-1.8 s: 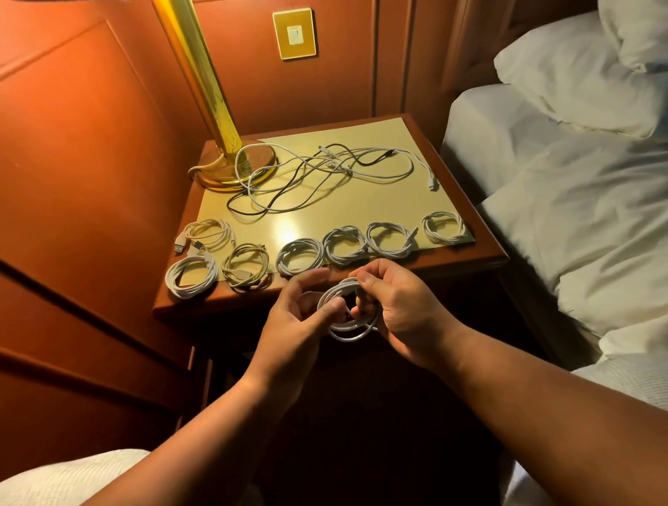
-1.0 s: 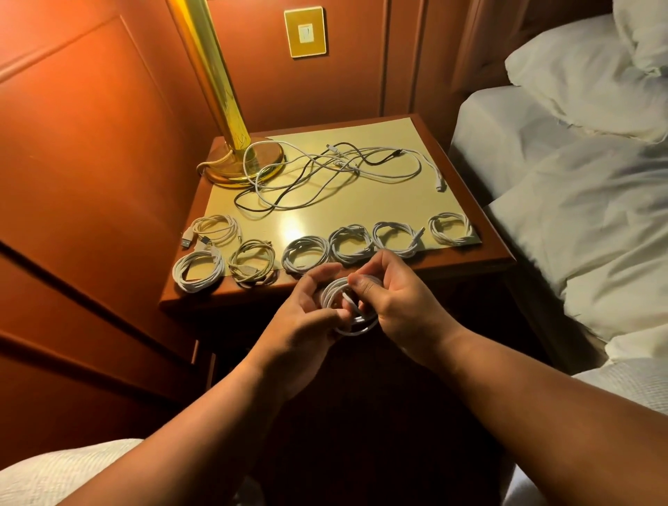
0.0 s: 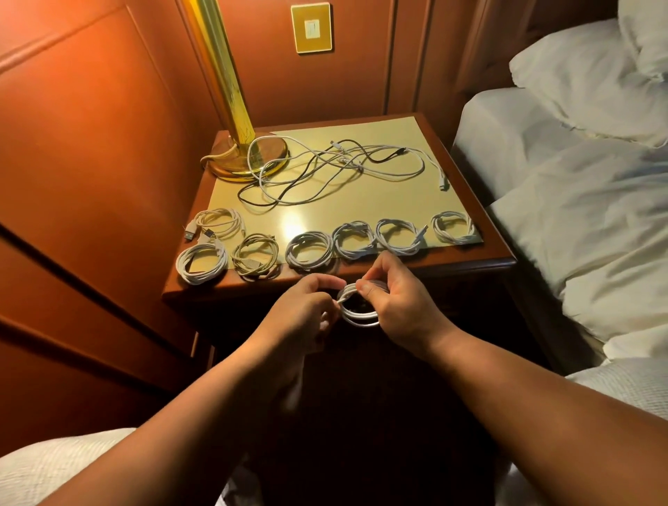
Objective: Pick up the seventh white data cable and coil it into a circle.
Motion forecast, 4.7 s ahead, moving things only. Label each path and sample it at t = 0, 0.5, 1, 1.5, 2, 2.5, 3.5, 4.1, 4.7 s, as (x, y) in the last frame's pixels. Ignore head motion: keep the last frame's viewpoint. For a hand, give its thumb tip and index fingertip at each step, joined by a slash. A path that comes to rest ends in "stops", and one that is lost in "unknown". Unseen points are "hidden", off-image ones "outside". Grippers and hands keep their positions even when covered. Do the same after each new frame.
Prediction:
white data cable: (361, 303) (365, 298) (350, 298) (346, 301) (337, 290) (344, 290) (349, 296) (344, 288) (341, 287)
left hand: (337, 309)/(348, 284) (342, 290)/(343, 289) (333, 292)/(322, 279) (349, 309)/(337, 271) (327, 280)/(316, 253) (336, 278)/(331, 268) (331, 315)/(345, 282) (332, 296)/(331, 285) (330, 293)/(319, 277)
right hand: (357, 279)/(365, 285) (374, 274)/(376, 276) (359, 279)/(357, 282) (360, 278)/(359, 282) (351, 281)/(356, 282) (360, 280)/(361, 283) (363, 278)/(370, 281) (357, 286)/(360, 288) (356, 286)/(357, 291)

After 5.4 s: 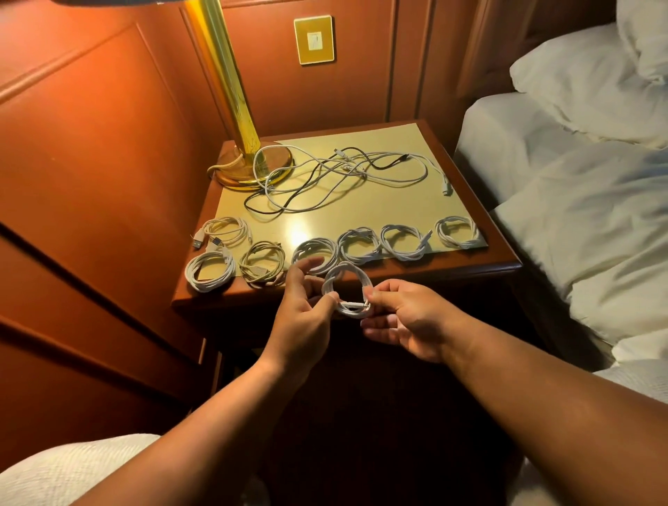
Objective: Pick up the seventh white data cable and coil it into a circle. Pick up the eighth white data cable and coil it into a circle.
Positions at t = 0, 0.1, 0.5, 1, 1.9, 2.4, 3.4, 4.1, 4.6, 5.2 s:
white data cable: (347, 291) (351, 293) (371, 301) (437, 218) (427, 206) stops
white data cable: (337, 171) (337, 171) (337, 171) (337, 171) (337, 171) (353, 171) (380, 139) (363, 98) (318, 129) (397, 83)
left hand: (339, 290)/(329, 255) (340, 293)/(336, 252) (357, 296)/(362, 266) (377, 233)/(386, 229) (388, 187)/(393, 171) (382, 194)/(393, 180) (366, 90)/(362, 98) (348, 91)/(343, 100) unknown
right hand: (361, 290)/(362, 300) (362, 296)/(360, 305) (375, 287)/(370, 292) (447, 204)/(456, 201) (440, 181)/(449, 188) (450, 143)/(447, 145) (403, 85)/(416, 88) (437, 33)/(438, 79) (337, 145)/(355, 127) (394, 72)/(379, 97)

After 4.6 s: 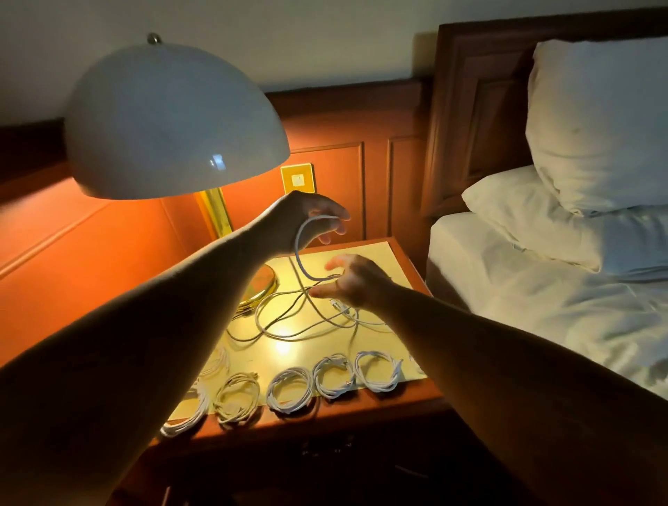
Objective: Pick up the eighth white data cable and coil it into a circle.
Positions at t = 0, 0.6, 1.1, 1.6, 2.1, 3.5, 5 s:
white data cable: (299, 252) (364, 217) (359, 251) (384, 230) (398, 227) (280, 394) (300, 485)
right hand: (306, 290)/(325, 268) (353, 229)/(343, 247) (384, 243)/(378, 253) (416, 220)/(413, 228) (429, 215)/(423, 228) (374, 387)/(414, 454) (321, 360)/(294, 394)

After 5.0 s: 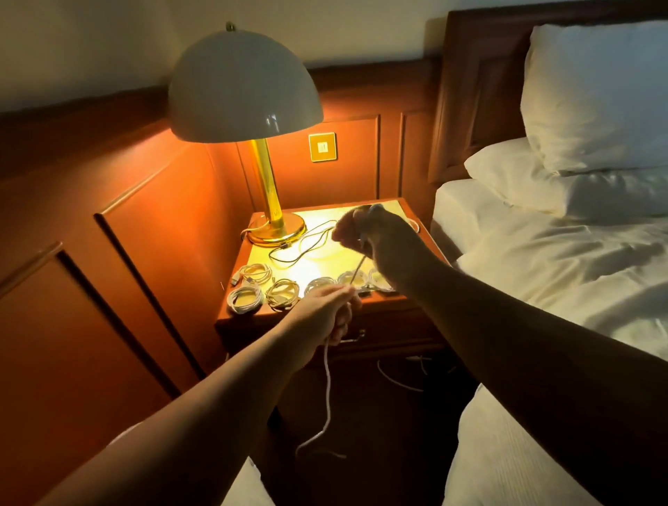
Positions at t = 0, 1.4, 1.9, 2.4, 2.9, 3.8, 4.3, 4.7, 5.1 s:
white data cable: (331, 339) (355, 309) (350, 335) (352, 337) (355, 307) (358, 341) (349, 320) (359, 303) (344, 331)
left hand: (352, 287)/(359, 307) (353, 344)/(360, 345) (355, 331)/(350, 320) (343, 318)/(353, 321) (360, 342)/(360, 350) (353, 318)/(351, 329) (348, 323)/(351, 320) (365, 347)/(370, 347) (351, 333)/(349, 324)
right hand: (356, 218)/(341, 233) (342, 313)/(332, 312) (343, 317)/(350, 340) (344, 314)/(335, 322) (342, 320)/(344, 327) (346, 318)/(358, 340) (352, 298)/(349, 310) (345, 313)/(344, 319) (342, 326)/(349, 343)

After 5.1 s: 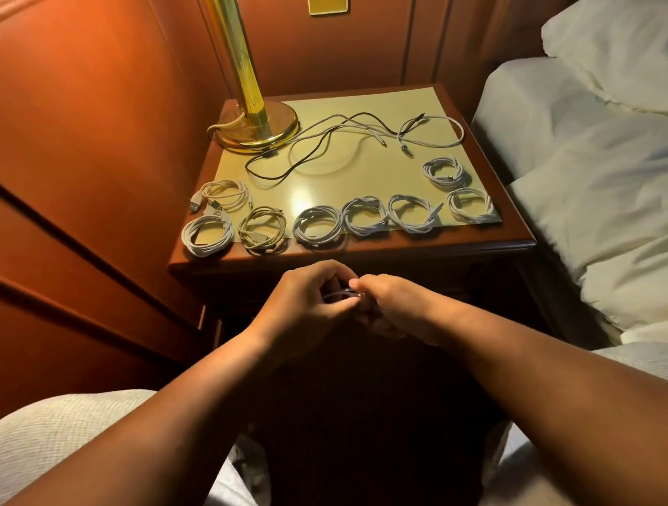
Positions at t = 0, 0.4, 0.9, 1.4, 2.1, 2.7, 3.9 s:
white data cable: (350, 295) (371, 318) (366, 314) (351, 298) (370, 285) (360, 288) (350, 281)
left hand: (360, 300)/(359, 285) (367, 278)/(355, 307) (354, 262)/(359, 290) (335, 252)/(330, 281) (342, 262)/(339, 271) (344, 251)/(353, 283) (343, 280)/(338, 255)
right hand: (347, 286)/(356, 314) (355, 277)/(372, 308) (338, 248)/(366, 297) (339, 248)/(331, 282) (365, 256)/(359, 267) (368, 259)/(356, 265) (356, 255)/(352, 260)

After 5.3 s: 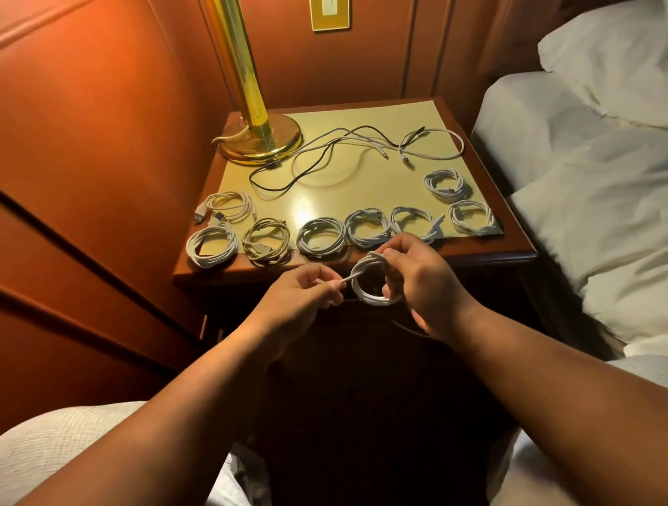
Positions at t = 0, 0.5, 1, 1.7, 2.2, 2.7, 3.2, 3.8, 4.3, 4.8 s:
white data cable: (375, 280) (361, 291) (351, 288) (356, 279) (354, 285) (350, 286) (342, 299) (368, 289) stops
left hand: (340, 281)/(346, 285) (350, 290)/(356, 292) (358, 294)/(353, 265) (349, 289)/(337, 253) (345, 286)/(335, 262) (329, 292)/(331, 286) (332, 301)/(326, 276) (352, 289)/(347, 272) (347, 283)/(351, 265) (354, 288)/(368, 283)
right hand: (387, 248)/(377, 259) (375, 269)/(361, 268) (370, 265)/(355, 269) (376, 265)/(359, 262) (367, 280)/(370, 289) (360, 287)/(358, 292) (339, 313)/(335, 310) (359, 295)/(352, 288) (348, 300)/(362, 292) (349, 311)/(367, 299)

